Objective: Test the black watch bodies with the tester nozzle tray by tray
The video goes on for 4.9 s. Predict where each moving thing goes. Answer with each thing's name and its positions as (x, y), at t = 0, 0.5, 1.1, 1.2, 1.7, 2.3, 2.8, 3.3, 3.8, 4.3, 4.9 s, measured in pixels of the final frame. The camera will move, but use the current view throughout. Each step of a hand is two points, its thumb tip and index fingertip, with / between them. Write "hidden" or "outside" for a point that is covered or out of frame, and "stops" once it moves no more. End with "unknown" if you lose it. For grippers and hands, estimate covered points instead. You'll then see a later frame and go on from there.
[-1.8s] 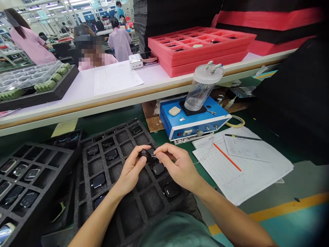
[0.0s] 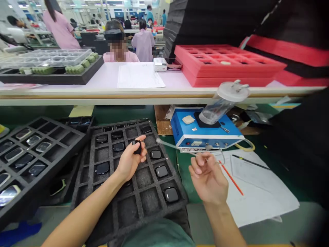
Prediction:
black watch body: (137, 147) (141, 145) (147, 144) (149, 145) (156, 147) stops
tester nozzle with clear tube: (191, 152) (195, 159) (196, 161) (194, 161) (193, 159) (192, 158) (192, 158) (197, 157) stops
left hand: (142, 144)/(147, 138) (146, 141)/(146, 139) (152, 145)/(147, 140) (153, 146)/(149, 141) (157, 151)/(155, 144) stops
right hand: (207, 156)/(201, 158) (169, 146)/(165, 146) (171, 149)/(168, 147) (169, 150)/(165, 148) (168, 150)/(165, 148) (168, 148)/(164, 148) (168, 149)/(164, 148) (168, 147)/(164, 146) stops

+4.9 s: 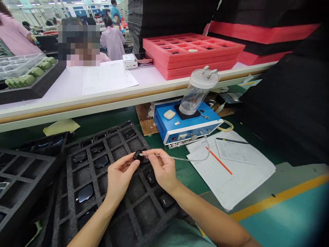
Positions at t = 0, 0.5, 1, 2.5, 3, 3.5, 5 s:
black watch body: (138, 156) (138, 155) (134, 152) (131, 162) (133, 160) (133, 160) (136, 156)
tester nozzle with clear tube: (181, 159) (182, 158) (189, 163) (176, 167) (176, 165) (175, 165) (183, 161)
left hand: (141, 161)/(137, 154) (141, 160)/(137, 153) (133, 151)/(132, 145) (136, 163)/(129, 160) (138, 164)/(130, 162) (138, 164)/(131, 162) (139, 162)/(130, 159)
right hand: (150, 155)/(146, 154) (150, 154)/(146, 153) (159, 153)/(154, 152) (152, 161)/(148, 160) (152, 160)/(148, 159) (152, 160)/(148, 159) (150, 157)/(146, 155)

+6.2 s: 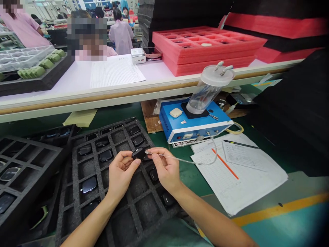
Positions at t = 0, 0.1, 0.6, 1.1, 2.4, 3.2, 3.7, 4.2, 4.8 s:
black watch body: (139, 154) (138, 153) (139, 153) (138, 189) (148, 212) stops
black watch body: (106, 156) (106, 156) (106, 156) (106, 156) (136, 153) (141, 155) stops
left hand: (142, 159)/(134, 156) (142, 159)/(134, 155) (142, 159)/(134, 155) (137, 194)/(138, 179) (141, 154)/(138, 148) (145, 161)/(143, 152) stops

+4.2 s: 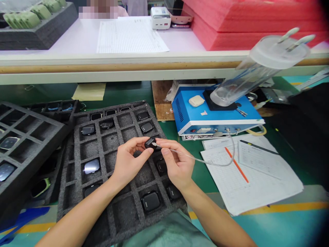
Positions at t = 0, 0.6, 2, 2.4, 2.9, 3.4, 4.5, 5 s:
black watch body: (150, 143) (151, 143) (150, 141) (150, 142) (150, 142) (149, 141) (144, 175) (144, 175)
black watch body: (107, 124) (107, 124) (107, 124) (107, 124) (107, 124) (107, 124) (141, 134) (153, 145)
tester nozzle with clear tube: (200, 161) (200, 160) (203, 157) (202, 158) (203, 158) (202, 158) (206, 165) (203, 163)
left hand: (154, 149)/(152, 140) (153, 150)/(151, 140) (153, 149)/(150, 138) (153, 149)/(151, 140) (154, 149)/(150, 139) (152, 147)/(150, 138) (140, 136)/(140, 128) (155, 149)/(154, 141)

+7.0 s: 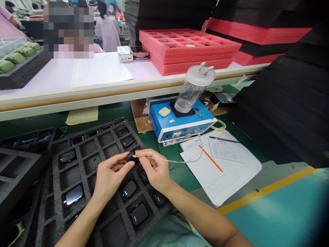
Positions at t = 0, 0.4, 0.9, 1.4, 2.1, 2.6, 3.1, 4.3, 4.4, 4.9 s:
black watch body: (131, 157) (131, 158) (131, 158) (131, 158) (130, 159) (129, 162) (125, 173) (95, 171) stops
tester nozzle with clear tube: (175, 162) (174, 163) (175, 163) (174, 163) (174, 166) (170, 166) (165, 167) (171, 172) (172, 171) (176, 170)
left hand: (135, 163)/(130, 154) (134, 163)/(131, 155) (135, 163)/(131, 155) (135, 163)/(131, 154) (132, 160)/(131, 153) (130, 161)/(133, 153) (129, 175)/(131, 163) (120, 187)/(120, 179) (134, 201)/(133, 193) (129, 196)/(130, 187)
right hand: (142, 158)/(137, 157) (142, 158)/(137, 158) (142, 159)/(137, 158) (142, 158)/(137, 158) (143, 157)/(141, 149) (138, 162)/(135, 164) (131, 174)/(132, 173) (136, 172)/(133, 174) (136, 170)/(134, 173) (138, 170)/(136, 175)

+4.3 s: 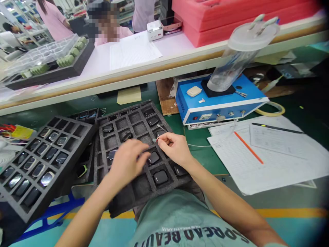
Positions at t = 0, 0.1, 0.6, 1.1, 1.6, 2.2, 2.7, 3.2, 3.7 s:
black watch body: (153, 158) (156, 158) (151, 156) (147, 150) (130, 154) (128, 149) (137, 146) (144, 148) (146, 146)
small grey sticker: (155, 140) (155, 140) (155, 143) (155, 143) (155, 143) (155, 144) (149, 146) hidden hidden
left hand: (146, 150)/(146, 145) (156, 163)/(155, 158) (152, 158)/(154, 152) (149, 152)/(145, 147) (134, 156)/(129, 152) (128, 148)/(125, 144) (136, 144)/(136, 140) (146, 148)/(146, 143) (149, 145)/(147, 140)
right hand: (160, 141)/(157, 143) (160, 140)/(157, 142) (161, 141)/(159, 146) (155, 152)/(150, 154) (159, 153)/(157, 158) (158, 142)/(156, 143) (152, 146)/(152, 149) (153, 150)/(155, 153) (151, 149)/(154, 148)

